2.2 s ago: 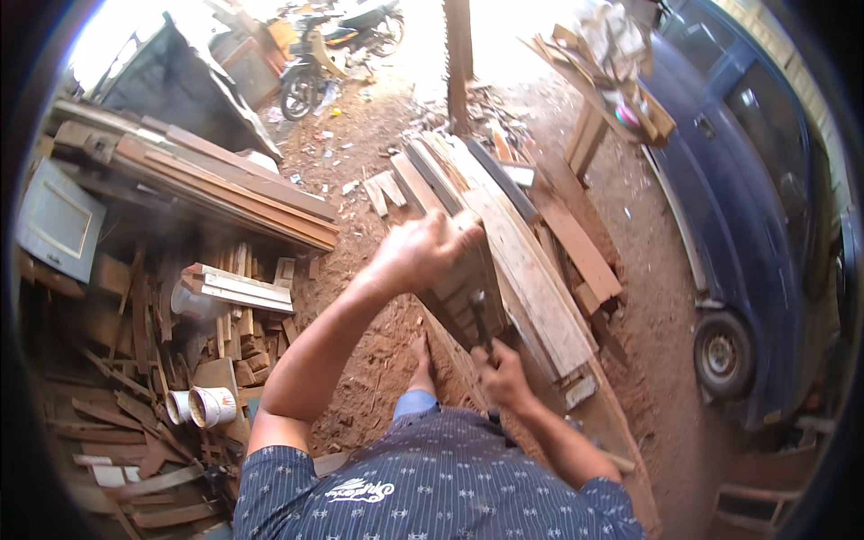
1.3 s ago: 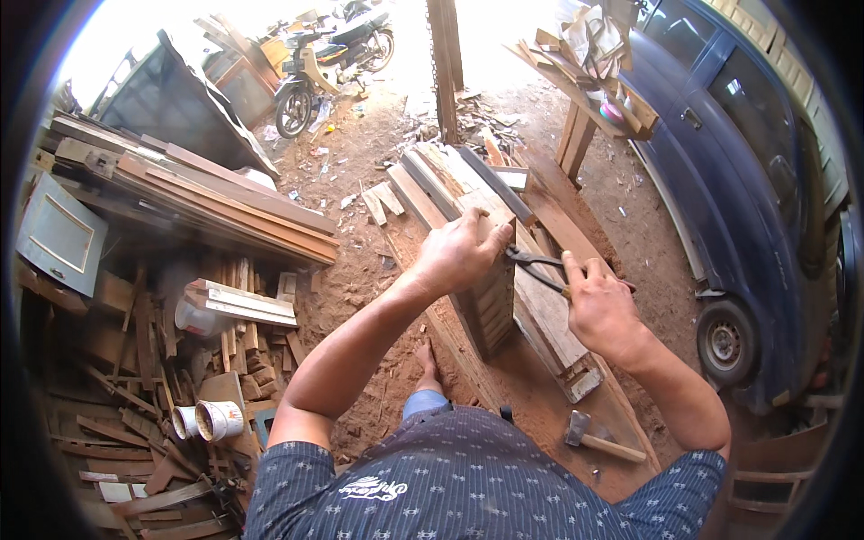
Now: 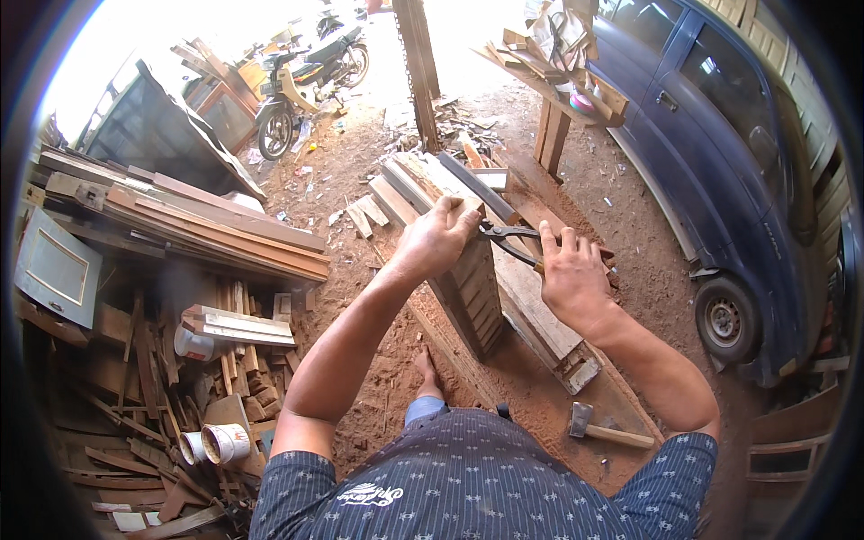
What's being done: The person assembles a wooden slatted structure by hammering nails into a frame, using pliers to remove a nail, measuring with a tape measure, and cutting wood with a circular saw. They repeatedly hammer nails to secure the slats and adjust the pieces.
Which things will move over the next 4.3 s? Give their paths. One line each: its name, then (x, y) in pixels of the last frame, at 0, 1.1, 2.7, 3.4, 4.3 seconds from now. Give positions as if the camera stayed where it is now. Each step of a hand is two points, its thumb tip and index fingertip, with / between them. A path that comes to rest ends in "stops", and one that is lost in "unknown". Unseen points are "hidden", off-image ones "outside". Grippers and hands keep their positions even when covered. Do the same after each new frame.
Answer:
pale slatted wooden panel: (470, 286) (488, 309) (463, 290) (459, 298) (395, 302)
red-handled pincers: (520, 240) (539, 306) (492, 294) (483, 307) (526, 264)
left hand: (474, 212)/(453, 203) (521, 255)/(505, 230) (473, 231)/(460, 216) (469, 241)/(455, 225) (333, 270)/(331, 259)
right hand: (557, 262)/(552, 225) (539, 332)/(539, 319) (483, 303)/(485, 308) (464, 316)/(459, 331) (506, 264)/(513, 274)

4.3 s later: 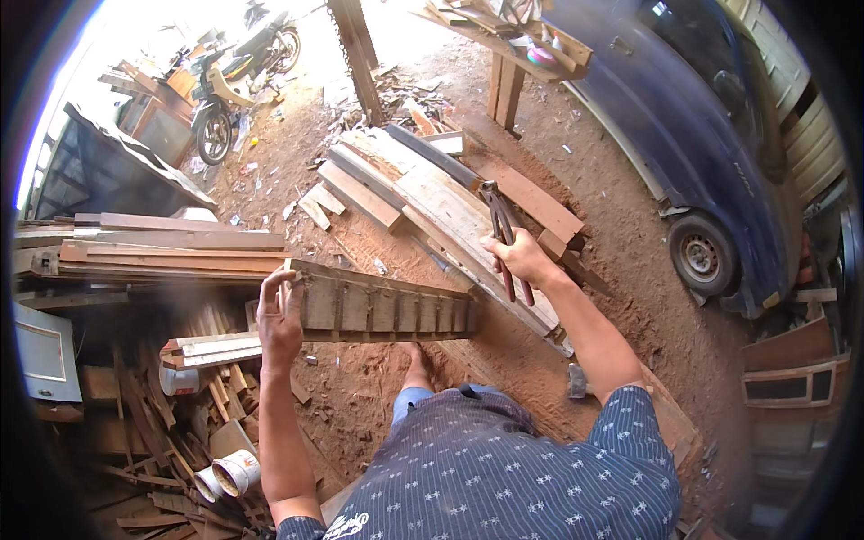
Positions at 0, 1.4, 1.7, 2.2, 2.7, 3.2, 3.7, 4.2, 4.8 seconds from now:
pale slatted wooden panel: (371, 308) (345, 341) (379, 314) (435, 301) (468, 269) (485, 232) stops
red-handled pincers: (505, 240) (465, 316) (493, 298) (584, 380) (582, 369) (594, 315) (546, 336) (385, 413) (353, 440)
left hand: (298, 289)/(293, 277) (306, 395)/(305, 354) (360, 343)/(367, 314) (384, 278)/(405, 282) (433, 245)/(447, 264) (434, 273)/(436, 277) (351, 379)/(362, 379) (323, 404)/(333, 394) (298, 445)/(303, 438)
right hand: (483, 244)/(492, 252) (446, 337)/(451, 331) (482, 319)/(487, 316) (561, 386)/(571, 381) (560, 359)/(566, 355) (574, 304)/(579, 314) (532, 332)/(543, 340) (380, 426)/(391, 420) (342, 457)/(357, 453)

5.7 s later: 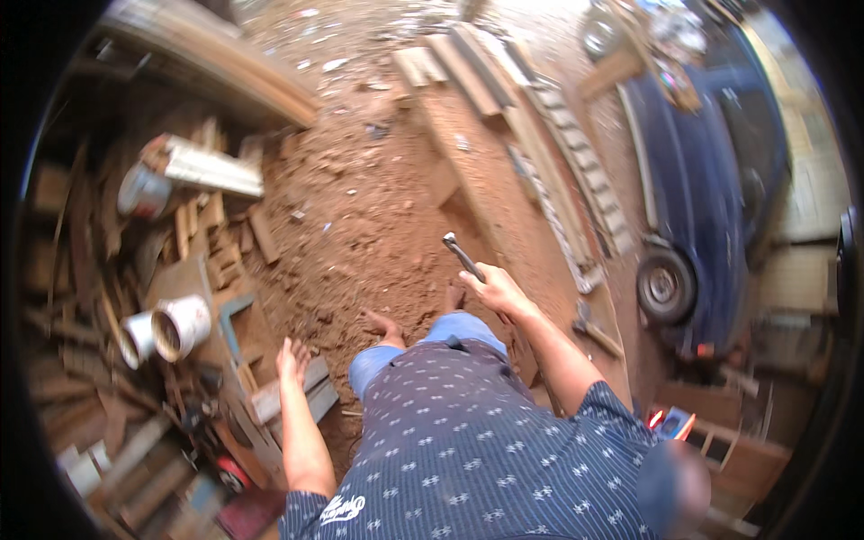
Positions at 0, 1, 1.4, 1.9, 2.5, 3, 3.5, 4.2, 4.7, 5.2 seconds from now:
pale slatted wooden panel: (581, 155) (581, 155) (575, 169) (574, 244) (574, 381) (567, 446) (568, 444) (577, 430) (568, 363) (588, 350)
red-handled pincers: (468, 265) (594, 281) (597, 303) (600, 331) stops
left hand: (282, 338)/(291, 339) (408, 247)/(399, 247) (477, 221)/(465, 221) (543, 180)/(536, 197) (572, 373)/(557, 370) (590, 406)/(569, 402) (576, 400)/(556, 404) (594, 434)/(600, 423) (600, 410)/(602, 397) (602, 411)/(603, 402)
right hand: (465, 276)/(474, 283) (614, 268)/(603, 269) (606, 241)/(607, 245) (606, 328)/(610, 321) (554, 464)/(548, 454) (555, 509)/(550, 501) (588, 492)/(577, 487) (570, 493)/(565, 484) (496, 446)/(491, 445) (474, 446)/(475, 448)

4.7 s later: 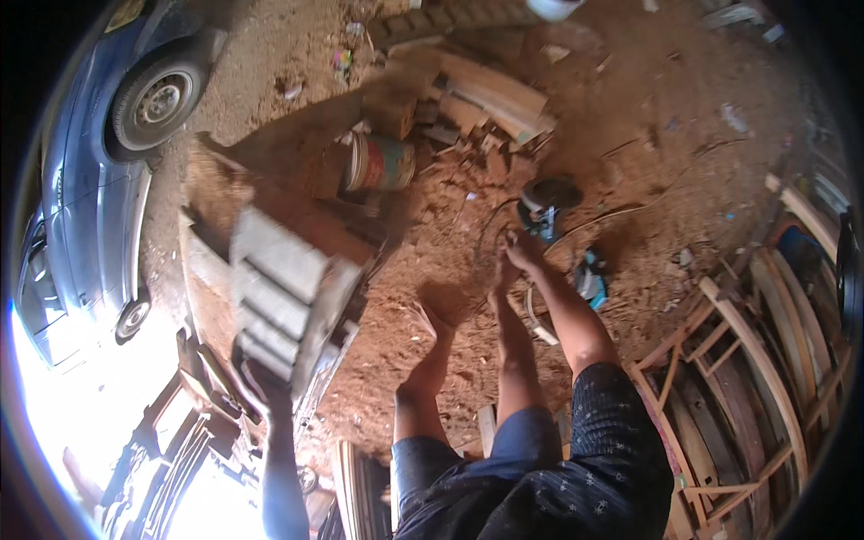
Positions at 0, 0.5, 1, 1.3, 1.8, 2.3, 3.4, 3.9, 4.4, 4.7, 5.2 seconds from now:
pale slatted wooden panel: (283, 297) (248, 319) (320, 290) (314, 273) (319, 277) (310, 275) (307, 294) (306, 298) (324, 324) (299, 287) (284, 301)
teal circular saw: (547, 209) (566, 206) (610, 275) (596, 340) (459, 439) (384, 415) (292, 386) (238, 370) (181, 338) (225, 367) (616, 187)
left hand: (247, 346)/(239, 330) (243, 346)/(239, 329) (257, 341)/(252, 322) (260, 320)/(256, 309) (258, 322)/(257, 309) (256, 321)/(255, 305) (259, 326)/(255, 309) (260, 327)/(255, 309) (257, 323)/(253, 306) (251, 329)/(247, 313) (235, 340)/(228, 329)
right hand: (508, 237)/(515, 233) (539, 221)/(547, 209) (627, 290)/(624, 276) (600, 400)/(604, 376) (470, 497)/(475, 484) (407, 465)/(401, 444) (342, 436)/(330, 416) (289, 411)/(283, 390) (224, 360)/(215, 329) (313, 412)/(307, 386) (614, 189)/(615, 182)

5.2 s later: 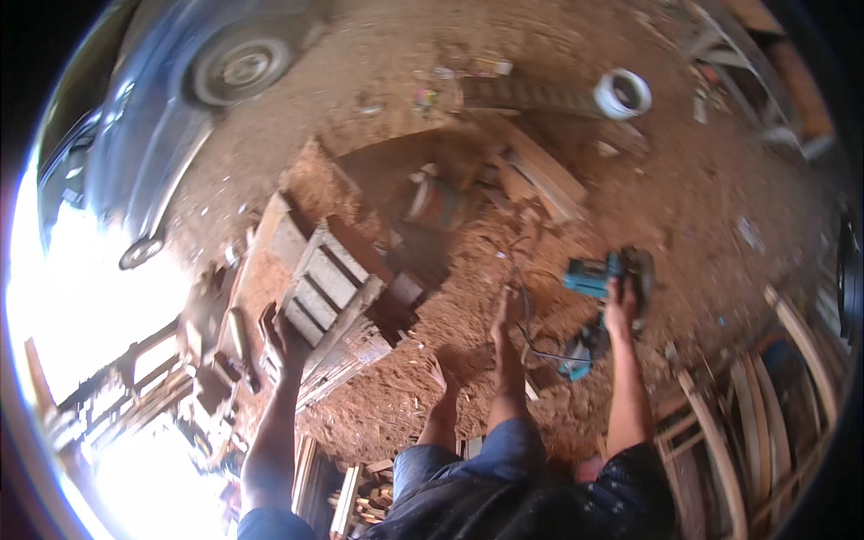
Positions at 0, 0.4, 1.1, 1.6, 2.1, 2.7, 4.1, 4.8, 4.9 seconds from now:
pale slatted wooden panel: (321, 294) (291, 327) (309, 328) (323, 328) (308, 299) (272, 347) stops
slatted wooden panel with brown back: (527, 94) (527, 94) (527, 94) (525, 107) (577, 170) (349, 493) (233, 470) (228, 477) (231, 490)
teal circular saw: (614, 279) (609, 269) (597, 261) (597, 261) (597, 261) hidden hidden hidden hidden
left hand: (280, 315)/(273, 303) (279, 271)/(274, 257) (298, 251)/(300, 241) (298, 265)/(304, 254) (303, 271)/(289, 259) (251, 405)/(299, 367) (229, 487)/(234, 465) (233, 486)/(227, 456) (235, 486)/(228, 456)
right hand: (612, 281)/(615, 275) (590, 265)/(598, 258) (484, 97)/(480, 101) (505, 119)/(503, 119) (609, 201)/(600, 201) outside (258, 466)/(262, 436) (248, 495)/(229, 463) (252, 516)/(224, 503)

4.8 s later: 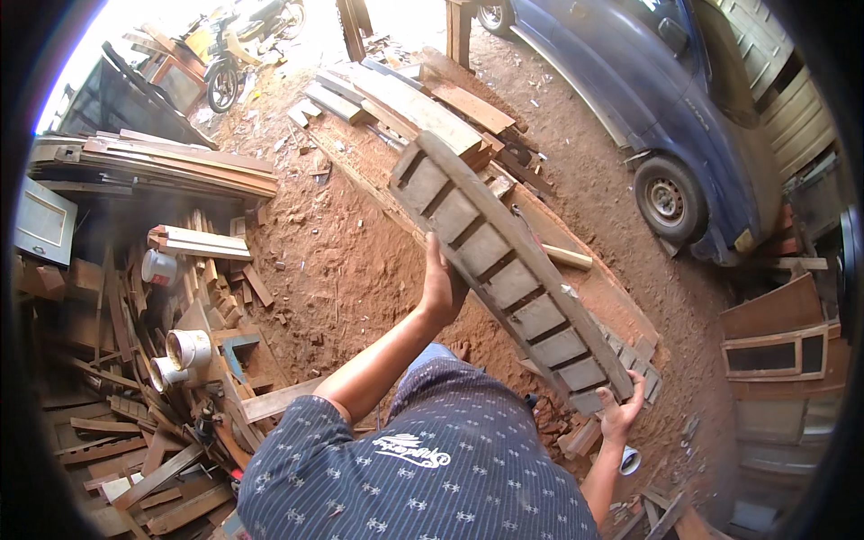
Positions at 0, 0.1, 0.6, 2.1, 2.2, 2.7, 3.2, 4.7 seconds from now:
slatted wooden panel with brown back: (506, 277) (495, 283) (475, 300) (423, 202) (403, 181) (363, 158) (333, 131) (332, 134)
wooden-handled hatchet hammer: (560, 255) (560, 255) (560, 255) (560, 255) (560, 255) (560, 255) (560, 255) (532, 277)
left hand: (430, 235)/(466, 229) (437, 243)/(462, 226) (435, 234)/(447, 235) (368, 190)/(393, 186) (360, 174)/(382, 171) (380, 165)/(366, 176) (350, 148)/(337, 159) (326, 141)/(329, 134)
right hand: (601, 389)/(623, 372) (586, 398)/(624, 385) (590, 393)/(608, 395) (502, 237)/(516, 232) (477, 212)/(493, 209) (410, 206)/(421, 197) (359, 168)/(370, 160) (526, 285)/(549, 287)

